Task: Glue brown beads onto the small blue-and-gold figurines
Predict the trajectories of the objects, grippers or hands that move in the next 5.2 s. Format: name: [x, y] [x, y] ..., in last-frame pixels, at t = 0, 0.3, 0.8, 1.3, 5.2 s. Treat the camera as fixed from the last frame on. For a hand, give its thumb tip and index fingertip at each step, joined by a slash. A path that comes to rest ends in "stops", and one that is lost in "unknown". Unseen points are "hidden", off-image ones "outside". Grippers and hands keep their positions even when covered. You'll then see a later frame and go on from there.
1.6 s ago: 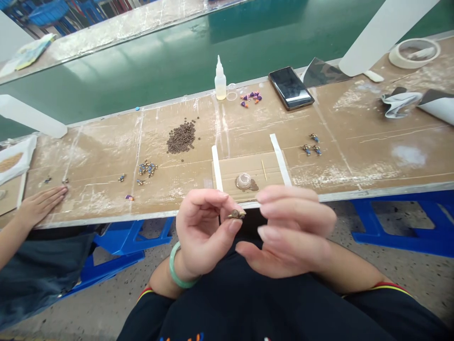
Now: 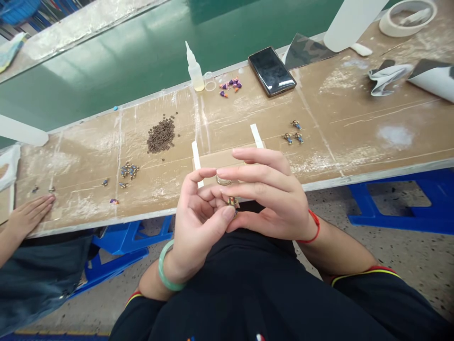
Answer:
small blue-and-gold figurine: [232, 202] [233, 200] [232, 196] [231, 190] [285, 146]
left hand: [236, 206]/[213, 174] [236, 204]/[212, 174] [235, 199]/[214, 172] [238, 192]/[216, 170] [170, 189]/[173, 193]
right hand: [223, 227]/[220, 196] [225, 227]/[219, 195] [222, 220]/[217, 193] [223, 201]/[225, 186] [297, 159]/[302, 159]

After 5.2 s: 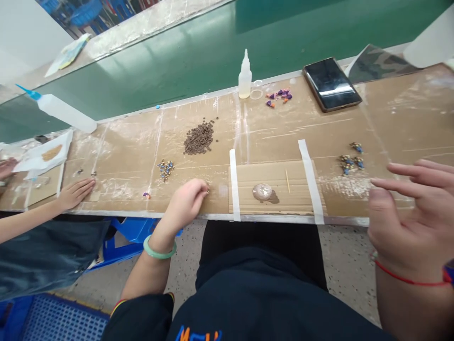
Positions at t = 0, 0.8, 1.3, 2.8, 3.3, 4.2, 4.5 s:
small brown bead: hidden [213, 206] [205, 208] [219, 216] [246, 224] [259, 224] [260, 222]
left hand: [203, 192]/[205, 196] [214, 207]/[209, 210] [205, 205]/[201, 211] [220, 217]/[215, 222] [249, 224]/[241, 227] [263, 221]/[257, 229] [262, 220]/[255, 231]
right hand: [366, 187]/[371, 188] [291, 215]/[287, 217] [230, 198]/[223, 201] [225, 214]/[220, 215] [245, 228]/[246, 225] [261, 224]/[260, 226] [260, 226]/[258, 224]

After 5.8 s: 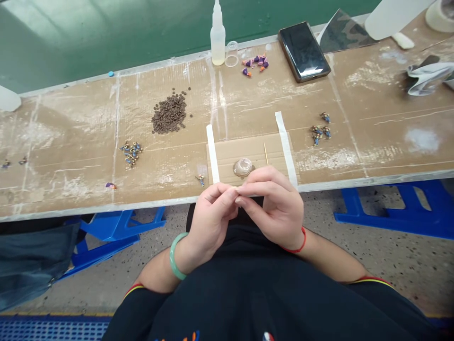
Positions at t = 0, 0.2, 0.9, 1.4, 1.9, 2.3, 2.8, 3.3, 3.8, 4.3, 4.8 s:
small brown bead: hidden hidden hidden [244, 203] [240, 195] [237, 194] [235, 197] [237, 205] [239, 213] [241, 222] hidden
left hand: [241, 186]/[232, 204] [242, 190]/[233, 209] [244, 200]/[239, 210] [247, 207]/[239, 209] [245, 200]/[237, 211] [243, 199]/[238, 210] [237, 199]/[241, 219] [239, 210]/[237, 216] [242, 222]/[238, 229] [239, 221]/[242, 224] [242, 224]/[237, 226]
right hand: [238, 196]/[237, 195] [241, 196]/[237, 195] [243, 203]/[240, 204] [245, 203]/[238, 204] [244, 201]/[239, 200] [242, 199]/[236, 201] [244, 202]/[238, 206] [240, 211]/[234, 213] [242, 226]/[241, 227] [240, 223]/[243, 226] [238, 222]/[240, 224]

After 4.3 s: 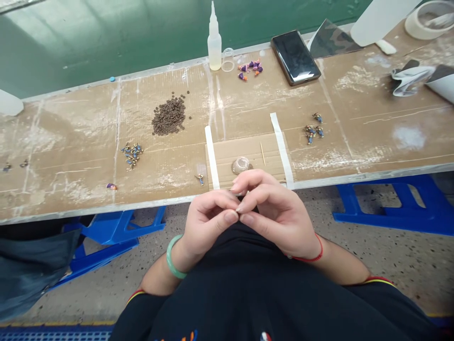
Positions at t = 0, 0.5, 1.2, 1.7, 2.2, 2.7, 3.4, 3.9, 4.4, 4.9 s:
small brown bead: [239, 215] hidden hidden [236, 201] [232, 202] [227, 203] [222, 196] [225, 192] [219, 192] [228, 188]
wooden toothpick: [262, 153] [262, 153] [262, 153] [262, 153] [262, 153] [262, 153] [262, 153] [262, 153] [261, 146] [259, 139]
left hand: [236, 214]/[239, 217] [239, 215]/[236, 219] [240, 214]/[232, 224] [237, 194]/[229, 212] [232, 204]/[227, 213] [227, 203]/[232, 212] [220, 196]/[226, 199] [224, 193]/[229, 195] [220, 191]/[226, 198] [226, 188]/[231, 192]
right hand: [238, 216]/[241, 218] [236, 215]/[237, 216] [238, 211]/[241, 217] [242, 196]/[236, 201] [237, 205]/[230, 206] [264, 212]/[261, 199] [266, 153]/[266, 160] [262, 157]/[268, 162] [262, 153]/[267, 162] [283, 135]/[274, 143]

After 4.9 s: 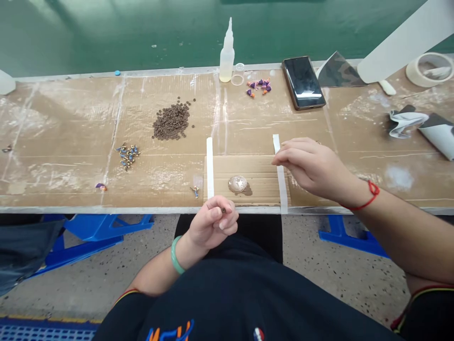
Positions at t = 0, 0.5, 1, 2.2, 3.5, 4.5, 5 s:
small brown bead: [223, 211] [216, 211] [212, 206] [221, 206] stops
wooden toothpick: [266, 167] [268, 163] [253, 182] [237, 206] [246, 205] [256, 183] [239, 208]
left hand: [221, 212]/[226, 215] [215, 211]/[219, 215] [212, 207]/[218, 210] [220, 206]/[225, 209] stops
right hand: [284, 161]/[273, 167] [278, 165]/[273, 170] [255, 180]/[255, 187] [241, 204]/[237, 208] [250, 204]/[245, 204] [253, 181]/[254, 186] [239, 203]/[234, 207]

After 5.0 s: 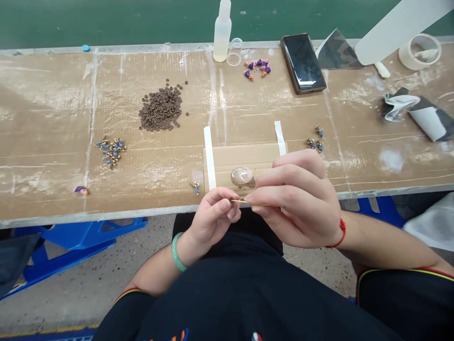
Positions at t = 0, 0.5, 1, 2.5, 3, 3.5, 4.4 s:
wooden toothpick: [245, 202] [245, 202] [283, 170] hidden [272, 158] stops
left hand: [232, 200]/[233, 206] [233, 200]/[231, 209] [231, 202]/[233, 204] [114, 259]/[145, 241] unknown
right hand: [259, 200]/[250, 204] [255, 201]/[248, 206] [288, 175]/[289, 178] [181, 202]/[187, 204] unknown

